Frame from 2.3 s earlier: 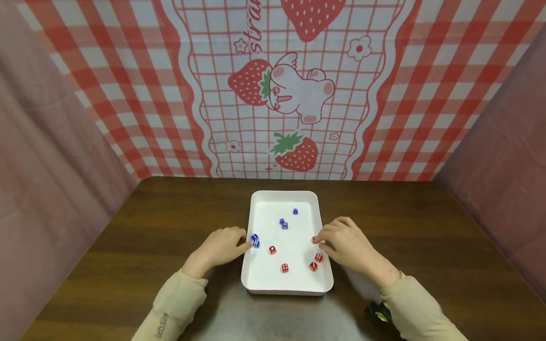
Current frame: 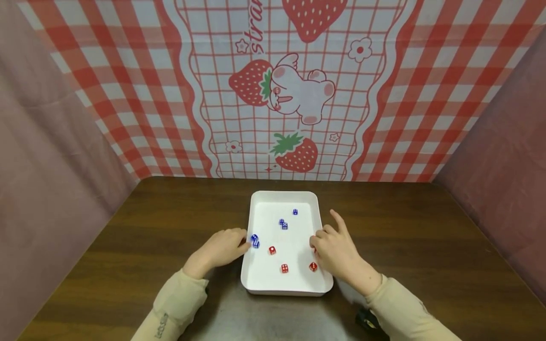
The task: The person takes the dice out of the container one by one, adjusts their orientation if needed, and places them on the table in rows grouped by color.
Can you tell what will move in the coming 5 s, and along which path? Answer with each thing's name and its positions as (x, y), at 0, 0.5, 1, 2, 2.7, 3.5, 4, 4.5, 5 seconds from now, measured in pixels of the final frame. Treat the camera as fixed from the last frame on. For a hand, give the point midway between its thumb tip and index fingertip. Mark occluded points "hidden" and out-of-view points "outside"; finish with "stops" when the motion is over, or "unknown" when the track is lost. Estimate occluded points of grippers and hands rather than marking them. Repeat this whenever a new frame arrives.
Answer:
red die: (316, 251) (317, 241) (323, 229) (335, 215) (341, 209) stops
right hand: (320, 245) (320, 239) (324, 227) (336, 214) (342, 208) (345, 207) stops

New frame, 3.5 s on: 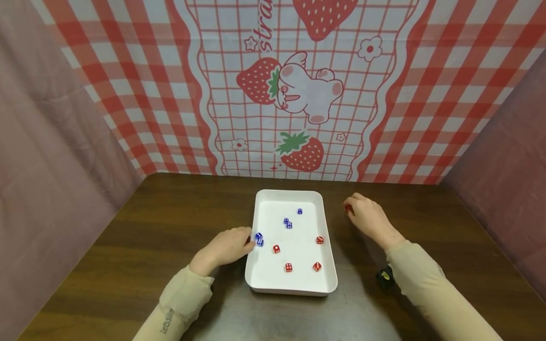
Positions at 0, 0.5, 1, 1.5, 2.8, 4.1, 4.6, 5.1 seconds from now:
right hand: (350, 207) (352, 209) (353, 209) (353, 210) (334, 213) (322, 237) stops

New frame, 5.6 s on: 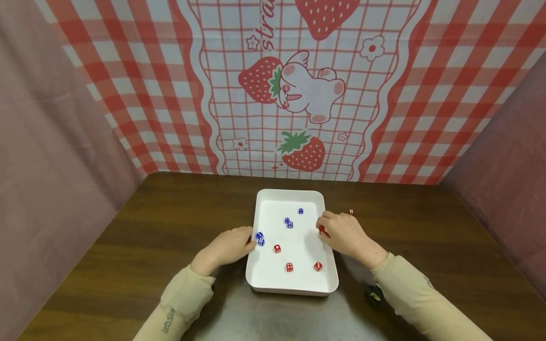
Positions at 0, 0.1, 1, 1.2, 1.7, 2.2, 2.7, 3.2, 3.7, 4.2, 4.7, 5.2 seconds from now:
red die: (322, 229) (323, 228) (339, 217) (343, 217) (350, 217) (352, 217) (353, 219) stops
right hand: (324, 229) (325, 227) (341, 218) (345, 217) (353, 217) (356, 218) (357, 219) (358, 219) (352, 220) (337, 228) (326, 242) (320, 260)

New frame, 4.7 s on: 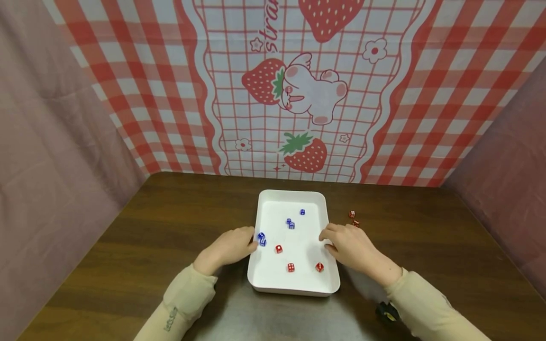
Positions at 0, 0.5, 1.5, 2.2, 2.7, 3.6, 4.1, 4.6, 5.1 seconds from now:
red die: (320, 267) (320, 267) (320, 264) (320, 264) (319, 261) (332, 236) (347, 231) (356, 229) (359, 231)
right hand: (328, 242) (321, 260) (323, 266) (324, 266) (324, 260) (334, 238) (347, 231) (357, 229) (361, 229)

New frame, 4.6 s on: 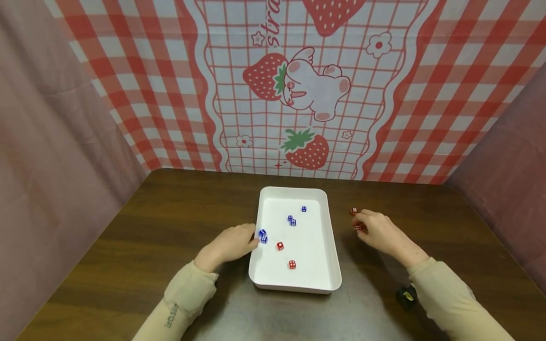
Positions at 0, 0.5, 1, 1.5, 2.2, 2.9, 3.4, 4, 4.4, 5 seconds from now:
right hand: (359, 227) (363, 227) (362, 226) (363, 227) (345, 227) (318, 242) (303, 255) (298, 262) (298, 264) (301, 266)

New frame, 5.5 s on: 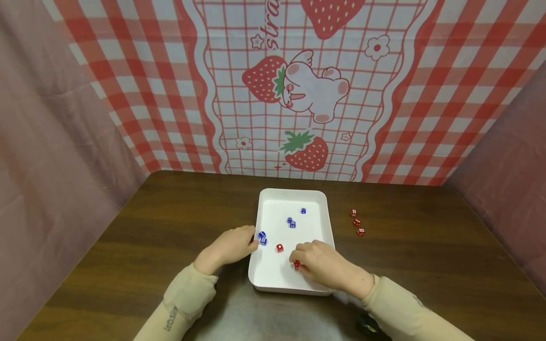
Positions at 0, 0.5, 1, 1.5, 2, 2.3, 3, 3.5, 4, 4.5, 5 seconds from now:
red die: (297, 264) (304, 255) (313, 248) (323, 244) (333, 239) (341, 236) (354, 235) (360, 235) (362, 236) (363, 238) hidden
right hand: (301, 263) (308, 256) (317, 249) (326, 245) (336, 240) (344, 237) (355, 237) (362, 236) (364, 237) (365, 238) (354, 232)

